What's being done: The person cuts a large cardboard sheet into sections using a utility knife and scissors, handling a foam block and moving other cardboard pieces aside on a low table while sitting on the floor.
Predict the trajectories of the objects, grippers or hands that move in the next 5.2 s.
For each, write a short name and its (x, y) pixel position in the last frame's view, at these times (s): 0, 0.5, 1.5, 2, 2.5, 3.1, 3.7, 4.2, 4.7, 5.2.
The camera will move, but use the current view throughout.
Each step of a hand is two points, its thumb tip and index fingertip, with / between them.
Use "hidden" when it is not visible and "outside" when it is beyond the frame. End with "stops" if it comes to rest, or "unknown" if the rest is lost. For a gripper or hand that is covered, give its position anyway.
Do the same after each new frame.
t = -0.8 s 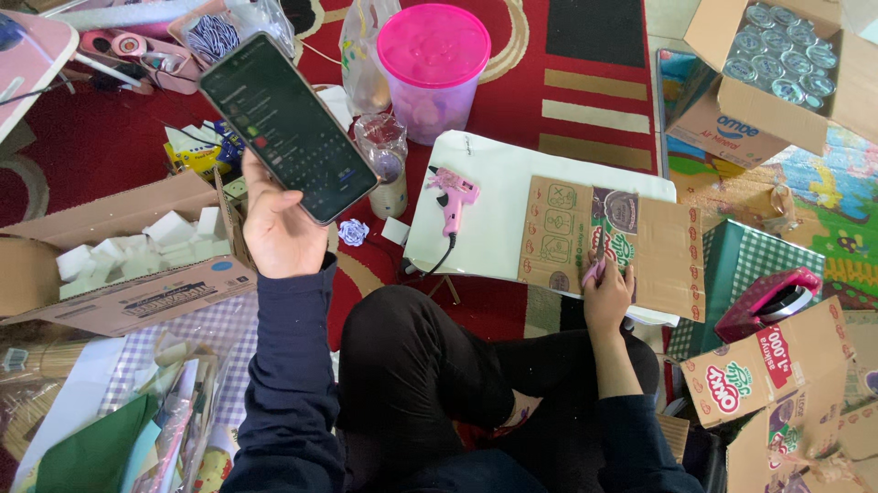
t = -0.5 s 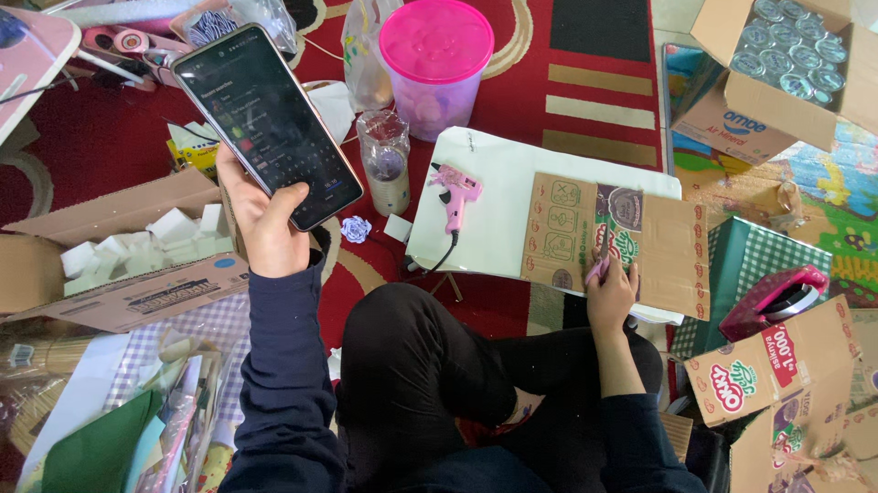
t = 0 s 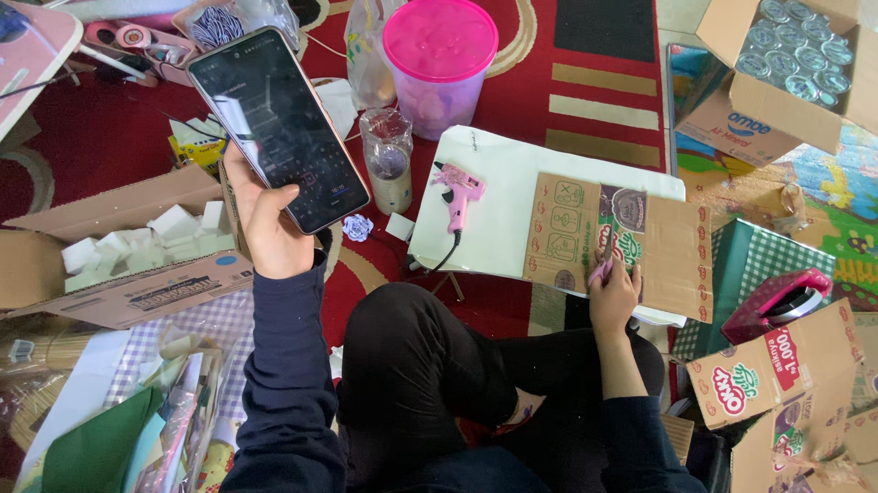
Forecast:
black smartphone: (279, 130) (281, 130) (282, 134) (280, 134) (268, 141) (263, 150) (276, 176) (316, 192) (322, 192) (307, 188)
pink utility knife: (602, 263) (604, 263) (604, 264) (603, 264) (603, 265) (591, 260) (590, 263) (629, 250) (610, 264) (609, 262)
left hand: (299, 189)/(248, 136) (295, 200)/(254, 138) (307, 198)/(254, 142) (300, 205)/(251, 143) (277, 209)/(242, 151) (245, 184)/(237, 161) (242, 193)/(248, 176) (298, 219)/(290, 188) (304, 221)/(293, 187) (344, 259)/(292, 193)
right hand: (597, 271)/(610, 255) (599, 271)/(610, 256) (600, 275)/(610, 258) (600, 275)/(610, 260) (598, 277)/(609, 261) (583, 279)/(594, 252) (585, 277)/(596, 257) (600, 249)/(604, 244) (591, 255)/(593, 262) (590, 255)/(591, 260)

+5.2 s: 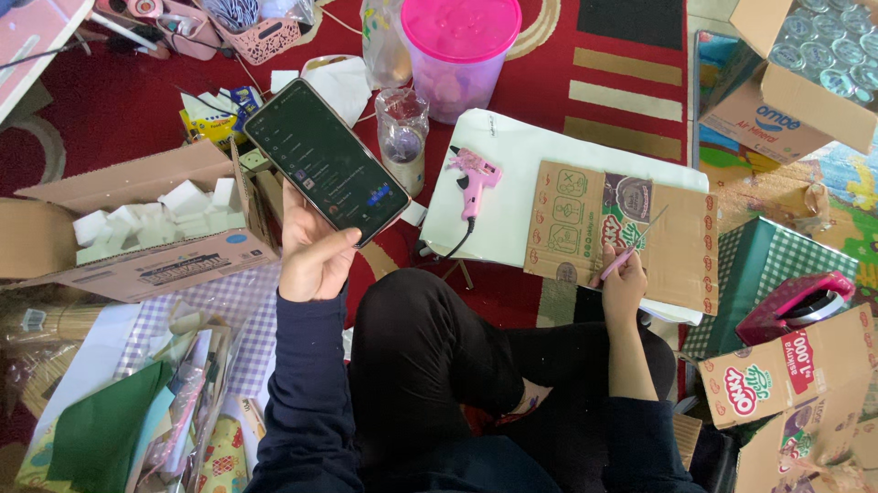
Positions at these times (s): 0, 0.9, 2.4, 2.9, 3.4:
black smartphone: (327, 163) (316, 330) (351, 308) stops
printed cardboard sheet: (623, 237) (623, 237) (689, 214) (571, 229) (571, 229)
pink utility knife: (626, 255) (619, 261) (798, 307) (671, 311) (651, 305)
left hand: (357, 240)/(306, 170) (295, 319)/(298, 328) (518, 316)/(522, 295) (485, 297)/(480, 284) (298, 335)/(274, 323)
right hand: (606, 247)/(607, 252) (605, 252)/(603, 259) (744, 294)/(762, 299) (646, 309)/(669, 329) (638, 322)/(652, 321)

